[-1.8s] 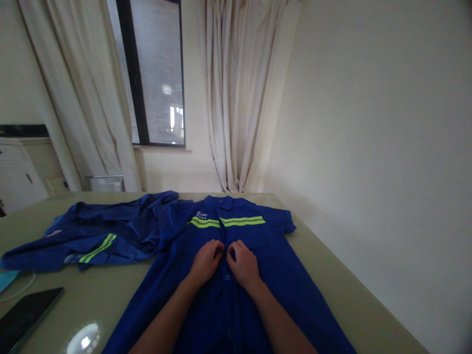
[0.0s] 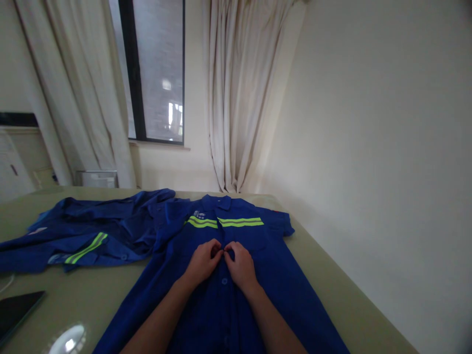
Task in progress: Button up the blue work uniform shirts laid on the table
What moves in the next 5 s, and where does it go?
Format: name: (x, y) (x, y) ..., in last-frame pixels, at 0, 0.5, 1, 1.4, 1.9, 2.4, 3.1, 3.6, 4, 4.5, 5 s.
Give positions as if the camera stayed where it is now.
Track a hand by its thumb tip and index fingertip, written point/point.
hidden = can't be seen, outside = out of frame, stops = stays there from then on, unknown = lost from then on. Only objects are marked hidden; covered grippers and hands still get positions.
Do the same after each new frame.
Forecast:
blue short-sleeved work shirt with reflective stripes: (225, 285) (225, 284) (224, 283) (224, 284) (224, 285) (224, 299) (225, 300) (227, 299) (228, 305) (229, 309) (229, 310)
left hand: (221, 251)/(222, 251) (222, 250)/(224, 252) (218, 250)/(220, 252) (215, 252)/(215, 256) (218, 252)/(224, 249) (216, 265)/(215, 248) (217, 250)/(222, 247) stops

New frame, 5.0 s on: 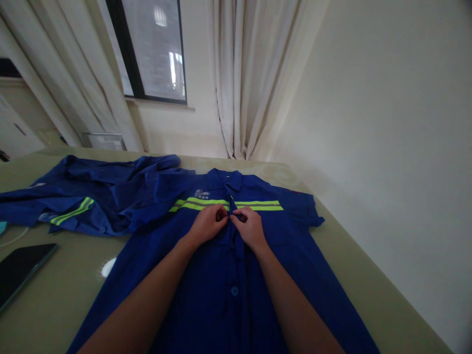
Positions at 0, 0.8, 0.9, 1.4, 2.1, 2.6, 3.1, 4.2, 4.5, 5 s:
left hand: (227, 218)/(226, 218) (229, 218)/(231, 218) (229, 218)/(232, 218) (228, 216)/(230, 216) (227, 216)/(229, 213) (224, 220)/(230, 218) (227, 215)/(229, 213) (227, 212)/(229, 213) (225, 227)/(226, 213) (222, 219)/(224, 215)
right hand: (232, 216)/(232, 214) (235, 215)/(234, 215) (235, 214)/(233, 216) (234, 215)/(230, 214) (233, 216)/(232, 215) (234, 216)/(231, 216) (232, 218)/(229, 217) (235, 212)/(231, 210) (233, 212)/(231, 219) (235, 206)/(235, 212)

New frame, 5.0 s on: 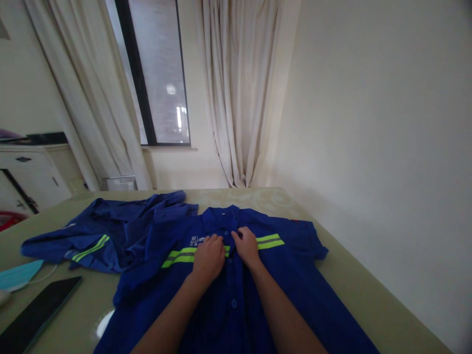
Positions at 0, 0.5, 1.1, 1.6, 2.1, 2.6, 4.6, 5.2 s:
blue short-sleeved work shirt with reflective stripes: (233, 300) (234, 297) (234, 300) (235, 300) (234, 302) (234, 300) (223, 297) (238, 294)
left hand: (222, 247)/(224, 243) (224, 235)/(226, 236) (225, 234)/(228, 236) (225, 234)/(228, 235) (229, 234)/(230, 235) (227, 236)/(229, 236) (162, 223)/(161, 221) (189, 267)/(187, 251)
right hand: (234, 233)/(235, 239) (233, 235)/(228, 232) (232, 237)/(227, 235) (231, 234)/(227, 234) (233, 236)/(230, 236) (233, 234)/(232, 236) (218, 260)/(219, 244) (223, 254)/(225, 241)

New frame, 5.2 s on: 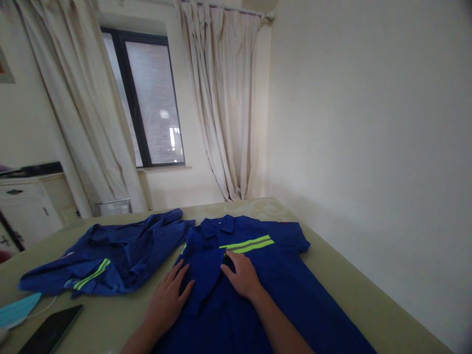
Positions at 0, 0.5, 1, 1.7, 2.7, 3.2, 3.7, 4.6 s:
blue short-sleeved work shirt with reflective stripes: (240, 302) (239, 302) (229, 303) (227, 295) (230, 299) (230, 301) (227, 301) (228, 292)
left hand: (190, 281)/(188, 266) (176, 288)/(171, 290) (146, 274)/(148, 270) (185, 251)/(183, 240) (231, 270)/(228, 253) (231, 269)/(227, 253) (230, 268)/(227, 253) (229, 264)/(224, 247)
right hand: (223, 263)/(224, 252) (222, 267)/(223, 251) (223, 268)/(221, 259) (225, 267)/(221, 262) (301, 235)/(316, 233) (276, 218)/(277, 217) (269, 246)/(267, 244) (242, 231)/(251, 223)

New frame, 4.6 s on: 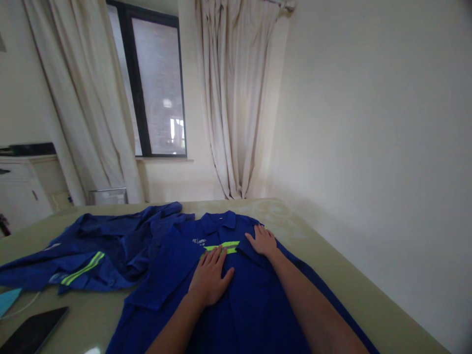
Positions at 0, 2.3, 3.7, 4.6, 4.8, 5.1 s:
blue short-sleeved work shirt with reflective stripes: (230, 297) (229, 308) (318, 298) (303, 246) stops
crumpled blue work shirt with reflective stripes: (98, 248) (98, 248) (98, 248) (200, 287) (214, 287) (214, 295)

